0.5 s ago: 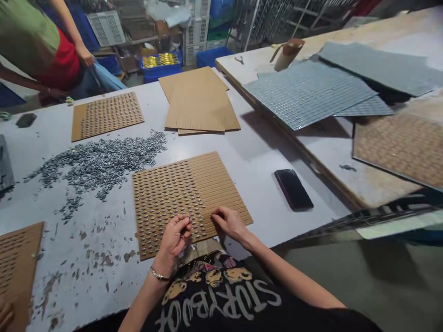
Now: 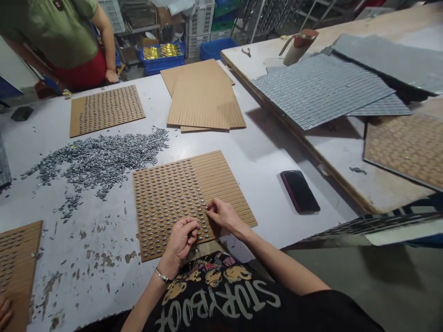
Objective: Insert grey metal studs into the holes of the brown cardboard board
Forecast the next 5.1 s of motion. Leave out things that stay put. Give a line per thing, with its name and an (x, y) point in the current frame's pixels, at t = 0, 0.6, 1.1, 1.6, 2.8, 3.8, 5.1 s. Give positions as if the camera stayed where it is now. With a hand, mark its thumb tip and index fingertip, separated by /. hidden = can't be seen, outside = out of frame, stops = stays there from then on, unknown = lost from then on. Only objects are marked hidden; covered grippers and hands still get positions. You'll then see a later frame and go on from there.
handful of grey metal studs: (190, 234) (191, 235) (192, 234) (189, 231) (204, 242) (182, 241) (199, 242)
left hand: (198, 223)/(196, 222) (199, 223)/(197, 223) (202, 222)/(198, 221) (193, 217)/(192, 219) (209, 225)/(207, 234) (188, 228)/(187, 228) (203, 228)/(203, 231)
right hand: (211, 211)/(209, 210) (208, 205)/(210, 209) (207, 213)/(208, 217) (212, 214)/(213, 220) (216, 230)/(219, 236) (212, 219)/(211, 221) (216, 227)/(216, 231)

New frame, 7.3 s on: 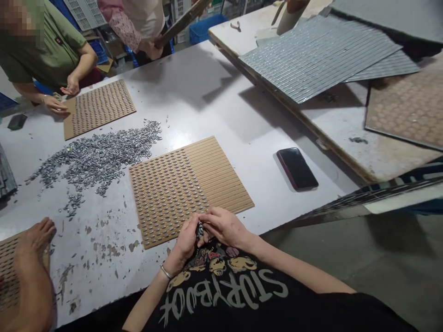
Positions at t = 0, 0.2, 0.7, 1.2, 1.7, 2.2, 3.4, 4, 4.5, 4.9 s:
handful of grey metal studs: (199, 231) (204, 232) (206, 240) (195, 234) (193, 232) (195, 223) (179, 169) (177, 165) stops
left hand: (197, 214)/(209, 216) (202, 215)/(213, 218) (213, 229)/(211, 235) (200, 220)/(201, 225) (196, 216)/(198, 220) (192, 206)/(200, 210) (181, 159)/(182, 159) (178, 155)/(177, 158) (180, 153)/(179, 154) (177, 153)/(175, 157)
right hand: (207, 224)/(201, 221) (207, 224)/(202, 224) (216, 230)/(214, 231) (214, 216)/(214, 220) (215, 214)/(215, 213) (205, 210)/(204, 211) (191, 148)/(189, 150) (188, 147)/(187, 145) (186, 150)/(189, 154) (190, 149)/(190, 154)

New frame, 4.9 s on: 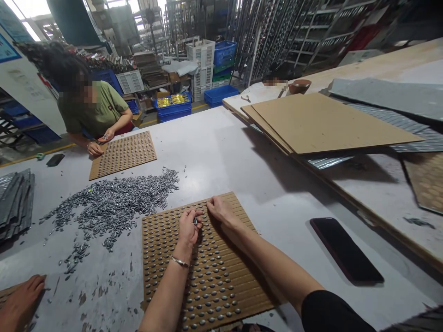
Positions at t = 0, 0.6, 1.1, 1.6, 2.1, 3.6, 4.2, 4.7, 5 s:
handful of grey metal studs: (195, 221) (195, 223) (201, 226) (204, 231) (197, 229) (195, 232) (206, 234) (199, 235) (199, 234)
left hand: (197, 209)/(195, 212) (197, 214)/(195, 213) (204, 214)/(206, 214) (207, 216)/(205, 219) (200, 215)/(199, 219) (201, 220)/(198, 217) (206, 218)/(205, 222) (202, 221)/(199, 223) (201, 220)/(198, 223)
right hand: (210, 203)/(210, 208) (207, 204)/(207, 206) (206, 218)/(204, 220) (211, 213)/(213, 219) (208, 206)/(210, 211) (211, 209)/(211, 212) (209, 220)/(209, 224) (212, 213)/(211, 216) (214, 212)/(214, 215)

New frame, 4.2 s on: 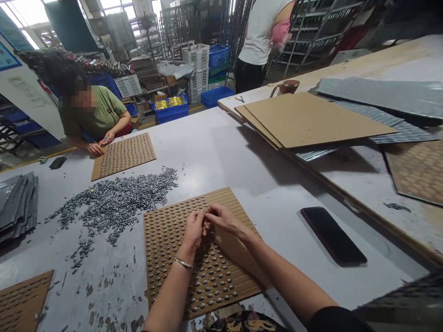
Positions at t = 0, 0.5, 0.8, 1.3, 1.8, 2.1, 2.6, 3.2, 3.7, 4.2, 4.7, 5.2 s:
handful of grey metal studs: (204, 226) (198, 227) (198, 226) (205, 231) (196, 226) (197, 229) (206, 233) (204, 235) (200, 236) (202, 234) (200, 237) (200, 240)
left hand: (204, 211)/(203, 216) (200, 214)/(198, 217) (199, 213)/(197, 217) (211, 219)/(207, 219) (199, 215)/(199, 215) (200, 216)/(198, 218) (205, 216)/(212, 222) (204, 223)/(202, 225) (206, 225)/(202, 223) (206, 225)/(204, 226) (203, 224)/(204, 224) (205, 229)/(203, 226)
right hand: (206, 213)/(207, 217) (210, 207)/(209, 211) (212, 206)/(212, 210) (212, 221)/(210, 223) (213, 214)/(214, 218) (213, 211)/(213, 214) (209, 229)/(205, 229) (215, 214)/(216, 218) (213, 213)/(213, 211) (215, 216)/(217, 222) (214, 216)/(215, 220) (214, 218)/(212, 217)

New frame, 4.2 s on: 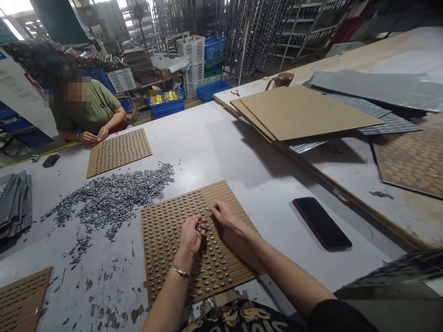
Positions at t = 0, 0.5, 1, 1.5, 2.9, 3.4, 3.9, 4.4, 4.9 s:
handful of grey metal studs: (198, 227) (196, 229) (196, 233) (201, 233) (201, 237) (198, 236) (202, 241) (200, 239) (204, 243)
left hand: (202, 218)/(201, 219) (199, 216)/(200, 217) (201, 221)/(199, 219) (207, 222)/(205, 221) (208, 225)/(205, 226) (201, 222)/(198, 225) (208, 229)/(205, 230) (204, 227)/(202, 227) (203, 227)/(208, 230)
right hand: (211, 209)/(213, 215) (211, 209)/(211, 213) (210, 211)/(208, 210) (211, 219)/(208, 220) (210, 222)/(209, 224) (214, 217)/(214, 221) (214, 222)/(216, 226) (216, 220)/(215, 223) (215, 227)/(212, 227)

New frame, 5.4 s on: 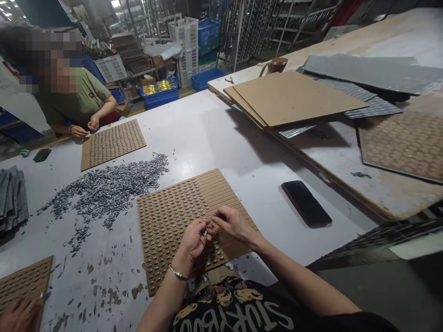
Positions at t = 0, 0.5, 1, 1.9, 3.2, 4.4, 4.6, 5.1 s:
handful of grey metal studs: (204, 233) (198, 236) (207, 239) (196, 236) (208, 253) (202, 246) (202, 247) (214, 249)
left hand: (209, 222)/(208, 223) (203, 223)/(201, 227) (212, 224)/(210, 230) (198, 223)/(200, 223) (210, 237)/(209, 240) (203, 232)/(201, 234) (205, 232)/(205, 233) (213, 237)/(214, 237)
right hand: (214, 217)/(215, 220) (209, 209)/(212, 212) (214, 225)/(215, 229) (211, 211)/(214, 212) (219, 220)/(218, 225) (217, 220)/(218, 226) (217, 220)/(218, 220) (218, 238)/(220, 243)

